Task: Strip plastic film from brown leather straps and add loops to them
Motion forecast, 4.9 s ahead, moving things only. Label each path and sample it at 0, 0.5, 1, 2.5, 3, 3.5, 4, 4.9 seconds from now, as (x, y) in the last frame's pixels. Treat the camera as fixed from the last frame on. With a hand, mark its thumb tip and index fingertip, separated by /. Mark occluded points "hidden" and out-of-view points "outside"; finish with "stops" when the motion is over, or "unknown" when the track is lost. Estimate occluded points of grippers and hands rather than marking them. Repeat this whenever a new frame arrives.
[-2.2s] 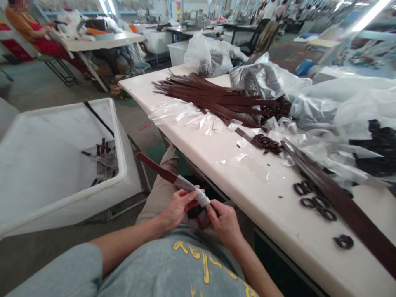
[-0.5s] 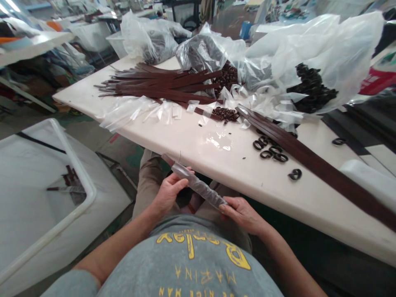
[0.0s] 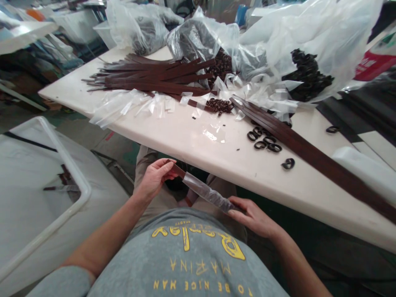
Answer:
brown leather strap: (201, 188) (205, 193) (209, 180) (200, 183) (203, 185) (228, 180) (239, 181) (221, 175)
left hand: (175, 165)/(175, 165) (199, 186)/(196, 184) (201, 172)/(197, 163) (200, 184)/(198, 182) (200, 188)/(202, 185) (221, 123)/(218, 123) (227, 114)/(229, 114) (217, 179)/(223, 170)
right hand: (227, 210)/(227, 213) (209, 200)/(208, 202) (212, 190)/(212, 190) (200, 187)/(197, 183) (207, 186)/(204, 189) (230, 182)/(228, 186) (241, 182)/(239, 184) (222, 179)/(220, 182)

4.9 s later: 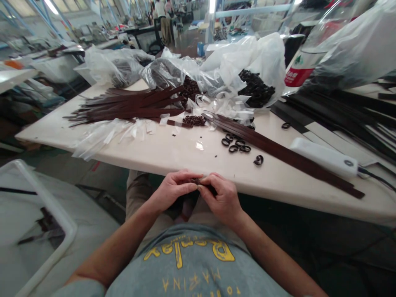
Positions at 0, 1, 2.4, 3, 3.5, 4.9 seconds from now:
brown leather strap: (199, 181) (194, 191) (186, 191) (201, 162) (223, 189) (208, 218)
clear plastic film sleeve: hidden hidden hidden (203, 185) (211, 188) (206, 218)
small brown leather loop: (194, 181) hidden (194, 194) (199, 148) hidden hidden
left hand: (196, 186)/(201, 176) (190, 191)/(193, 186) (191, 197)/(192, 190) (211, 211)/(213, 179) (176, 188)/(180, 183) (184, 212)/(188, 212)
right hand: (200, 185)/(200, 188) (195, 197)/(200, 202) (196, 197)/(199, 203) (198, 164)/(198, 166) (256, 192)/(255, 192) (231, 217)/(228, 221)

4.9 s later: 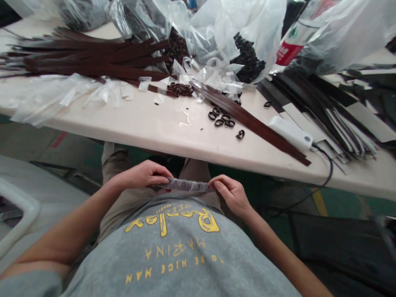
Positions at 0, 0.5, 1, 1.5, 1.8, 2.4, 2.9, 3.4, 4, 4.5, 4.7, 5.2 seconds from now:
brown leather strap: (191, 186) (177, 173) (183, 166) (195, 168) (196, 166) (200, 160) (209, 159) (213, 152) (189, 139) (173, 152) (170, 157) (169, 165)
clear plastic film sleeve: (189, 186) (188, 178) hidden hidden hidden hidden hidden hidden hidden hidden hidden hidden
small brown leather loop: hidden hidden hidden hidden hidden hidden hidden (173, 72) (176, 134) (170, 150) (167, 155) (165, 162)
left hand: (168, 181)/(172, 182) (159, 161)/(161, 165) (178, 163)/(175, 162) (190, 167)/(190, 166) (191, 170)/(196, 166) (197, 160)/(199, 159) (183, 89)/(186, 89) (175, 72)/(175, 73) (175, 135)/(176, 129) (172, 155)/(173, 147) (168, 159)/(172, 153) (165, 166)/(168, 160)
right hand: (212, 183)/(208, 187) (193, 182)/(197, 187) (187, 174)/(185, 165) (191, 168)/(190, 169) (199, 168)/(198, 173) (203, 161)/(200, 167) (211, 161)/(206, 162) (214, 155)/(208, 152) (190, 142)/(185, 145) (175, 156)/(171, 158) (172, 161)/(170, 163) (169, 169)/(174, 173)

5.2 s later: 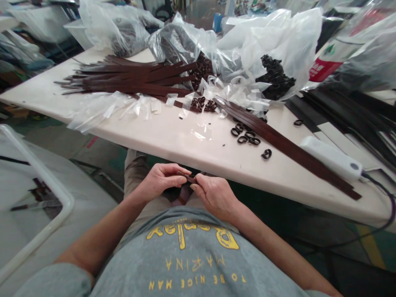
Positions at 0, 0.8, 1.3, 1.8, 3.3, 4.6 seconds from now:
brown leather strap: (191, 180) (188, 185) (185, 186) (183, 187) (160, 176) (117, 177)
clear plastic film sleeve: hidden hidden hidden hidden (166, 179) (118, 178)
small brown leather loop: (188, 177) (181, 182) (183, 184) (187, 189) (135, 161) (100, 161)
left hand: (188, 182)/(191, 176) (177, 184)/(180, 176) (183, 188)/(185, 179) (187, 192)/(188, 186) (144, 168)/(153, 163) (100, 177)/(122, 166)
right hand: (191, 184)/(195, 189) (192, 193)/(198, 199) (188, 194)/(191, 198) (186, 198)/(189, 199) (182, 194)/(181, 188) (119, 188)/(129, 194)

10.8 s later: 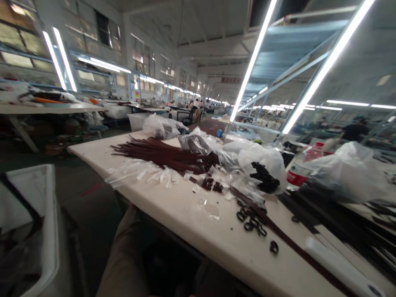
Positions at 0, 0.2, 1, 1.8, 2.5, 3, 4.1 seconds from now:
brown leather strap: hidden hidden outside (190, 294) (192, 296) (220, 273) (210, 264)
small brown leather loop: hidden hidden hidden hidden (220, 187) (198, 235) (203, 264)

